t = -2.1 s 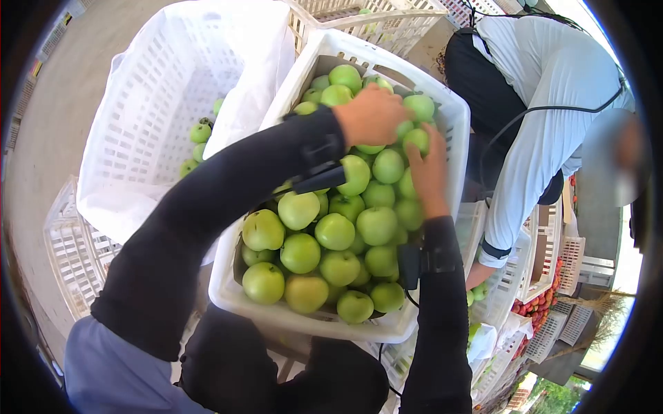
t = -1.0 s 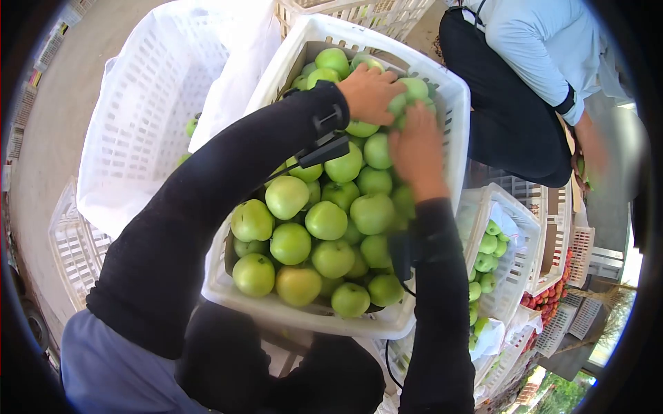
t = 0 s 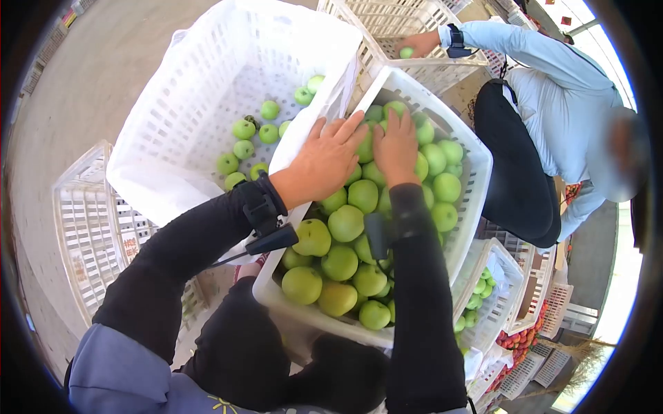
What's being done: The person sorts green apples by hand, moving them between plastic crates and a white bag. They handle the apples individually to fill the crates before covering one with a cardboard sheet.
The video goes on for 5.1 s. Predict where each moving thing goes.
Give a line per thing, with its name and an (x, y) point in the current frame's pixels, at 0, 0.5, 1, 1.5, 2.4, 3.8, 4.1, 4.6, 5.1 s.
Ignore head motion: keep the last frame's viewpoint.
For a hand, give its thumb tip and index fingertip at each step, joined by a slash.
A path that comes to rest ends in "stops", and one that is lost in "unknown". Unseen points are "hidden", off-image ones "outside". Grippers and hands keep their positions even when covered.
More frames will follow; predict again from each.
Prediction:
green apple: (446, 187) (446, 187) (446, 187) (446, 187) hidden (439, 183) (440, 180) (438, 198) (438, 198)
left hand: (352, 155)/(364, 125) (351, 157)/(363, 130) (313, 278)/(331, 254) (412, 259)/(434, 236) (438, 195)/(462, 194) (338, 198)/(360, 165) (327, 202)/(346, 173) (321, 198)/(331, 160) (297, 245)/(309, 215)
right hand: (376, 127)/(392, 108) (426, 162)/(446, 143) (397, 335)/(416, 322) (426, 317)/(448, 305) (432, 224)/(444, 209) (454, 185)/(465, 169) (439, 182)/(449, 169) (325, 205)/(331, 188) (510, 321)/(538, 310)

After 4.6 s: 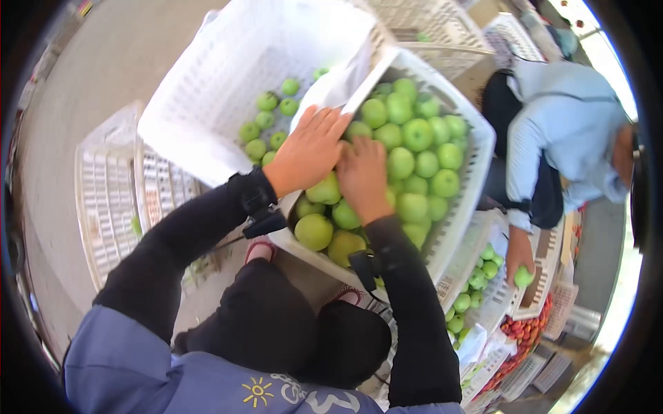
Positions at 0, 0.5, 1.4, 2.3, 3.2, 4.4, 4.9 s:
brown cardboard sheet: (576, 250) (576, 250) (576, 250) (576, 250) (576, 250) (414, 193) (412, 182)
left hand: (335, 148)/(345, 115) (312, 191)/(324, 160) (232, 268)/(235, 253) (254, 168)/(254, 153) (251, 167)/(250, 167) (377, 187)/(391, 159) (374, 202)/(388, 173)
right hand: (338, 158)/(344, 144) (514, 284)/(541, 277) (398, 349)/(416, 341) (400, 352)/(417, 347) (440, 261)/(462, 236) (429, 242)/(450, 220) (405, 216)/(429, 194)

